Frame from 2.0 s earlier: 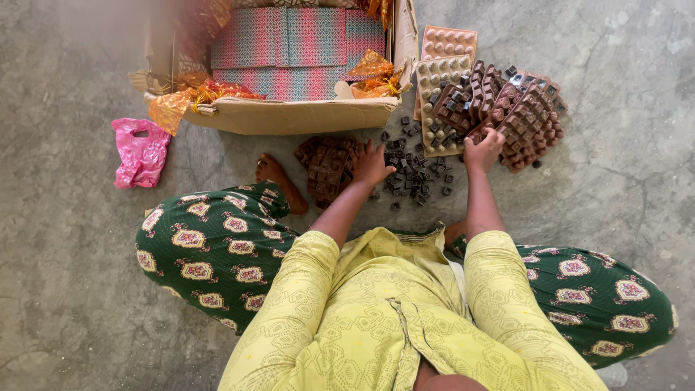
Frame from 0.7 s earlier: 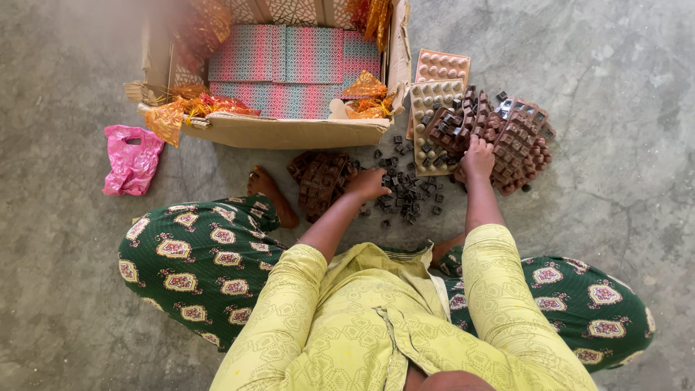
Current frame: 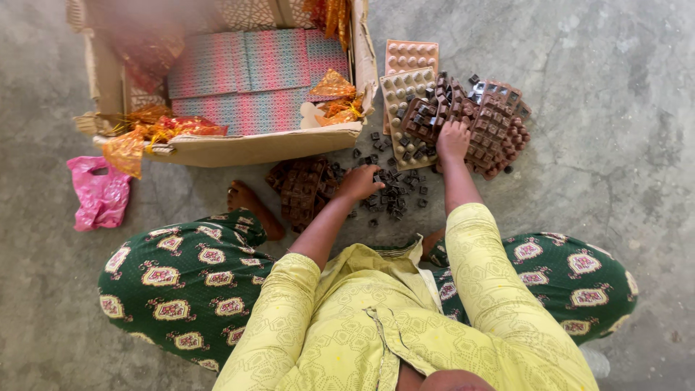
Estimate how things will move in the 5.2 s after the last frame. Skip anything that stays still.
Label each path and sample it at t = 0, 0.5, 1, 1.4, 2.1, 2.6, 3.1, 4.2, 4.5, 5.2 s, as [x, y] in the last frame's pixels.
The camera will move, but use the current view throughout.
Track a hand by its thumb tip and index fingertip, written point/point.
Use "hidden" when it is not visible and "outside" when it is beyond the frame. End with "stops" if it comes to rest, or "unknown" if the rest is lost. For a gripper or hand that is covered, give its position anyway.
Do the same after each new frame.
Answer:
brown silicone chocolate mold: [462, 112] [449, 121] [389, 149] [371, 170] [373, 180] [370, 182] [362, 185] [363, 175] [363, 182] [369, 177]
left hand: [384, 186]/[377, 169] [386, 185]/[380, 167] [397, 162]/[383, 140] [372, 150]/[368, 146] [372, 166]/[365, 146] [365, 162]/[368, 161] [358, 163]/[358, 161] [368, 166]/[362, 161] [358, 168]/[353, 163] [366, 162]/[364, 163]
right hand: [446, 125]/[448, 120] [431, 134]/[443, 127] [408, 136]/[406, 130] [387, 151]/[387, 146] [389, 161]/[387, 155] [384, 163]/[384, 158] [369, 168]/[371, 165] [369, 175]/[371, 161] [364, 177]/[362, 169] [376, 166]/[377, 162]

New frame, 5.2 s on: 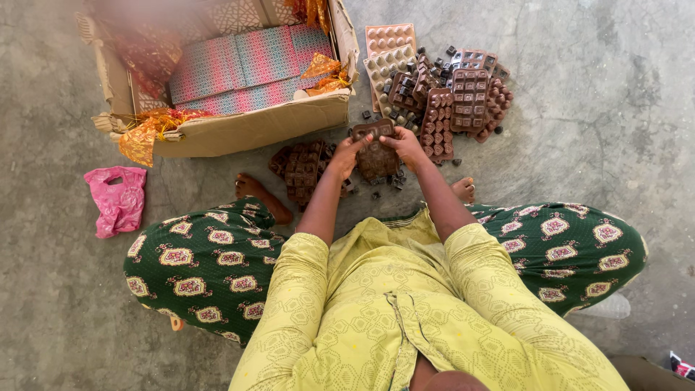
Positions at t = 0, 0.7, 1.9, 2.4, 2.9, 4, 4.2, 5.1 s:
brown silicone chocolate mold: [376, 149] [376, 150] [371, 145] [372, 145] [374, 139] [377, 136] [380, 144] [339, 153]
left hand: [370, 137]/[368, 139] [357, 145]/[361, 135] [371, 142]/[367, 142] [367, 142]/[358, 140] [368, 147]/[368, 144] [375, 156]/[367, 147] [373, 154]/[365, 147] [328, 158]/[314, 148]
right hand: [380, 139]/[381, 136] [390, 146]/[389, 134] [380, 148]/[378, 145] [381, 151]/[380, 144] [379, 148]/[381, 140] [379, 156]/[385, 143] [379, 153]/[389, 139] [426, 135]/[426, 137]

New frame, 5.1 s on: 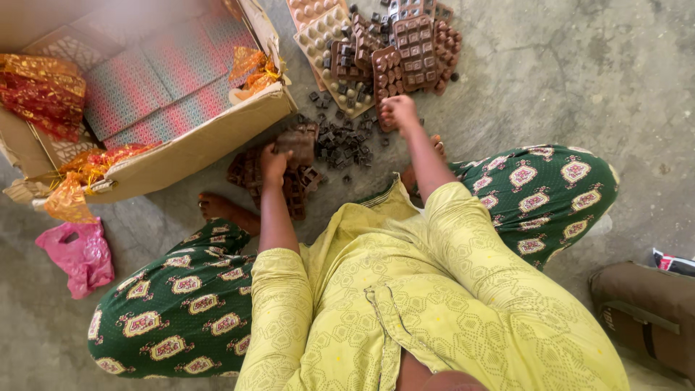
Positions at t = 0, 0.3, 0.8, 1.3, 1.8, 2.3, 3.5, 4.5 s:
brown silicone chocolate mold: [296, 146] [306, 130] [287, 159] [276, 156] stops
brown silicone mold with square cavities: [416, 52] [416, 52] [426, 52] [424, 38] [357, 69] [331, 125] [334, 130] [339, 129]
left hand: [289, 151]/[272, 144] [299, 135]/[292, 120] [274, 162]/[251, 153] [318, 149]/[298, 128] [324, 111]/[351, 130] [316, 115]/[314, 109] [322, 124]/[309, 123] [333, 121]/[326, 121]
right hand: [383, 100]/[384, 102] [426, 75]/[428, 79] [431, 67]/[437, 71] [434, 44]/[435, 42] [367, 52]/[368, 53] [348, 118]/[357, 119] [334, 120]/[342, 108] [337, 119]/[341, 109]

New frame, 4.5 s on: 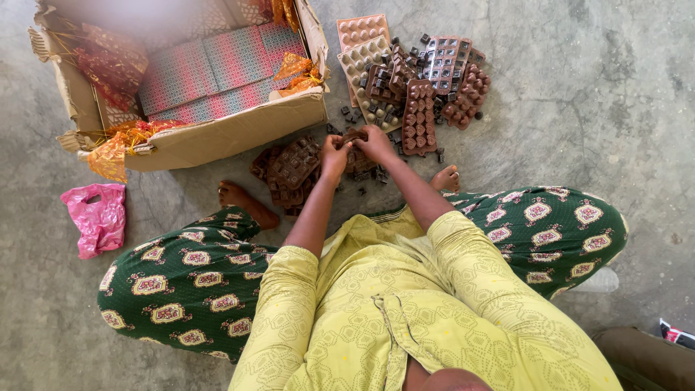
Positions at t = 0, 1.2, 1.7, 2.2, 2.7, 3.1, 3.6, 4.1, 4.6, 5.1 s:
brown silicone mold with square cavities: [355, 151] [354, 144] [354, 145] [350, 138] [357, 151] [357, 148] [354, 141] stops
left hand: [351, 143]/[344, 141] [348, 133]/[341, 129] [344, 132]/[345, 133] [346, 137]/[340, 136] [346, 145]/[342, 140] [344, 144]/[343, 142] [343, 142]/[337, 141] [343, 136]/[341, 136] [338, 128]/[337, 126] [343, 133]/[340, 133]

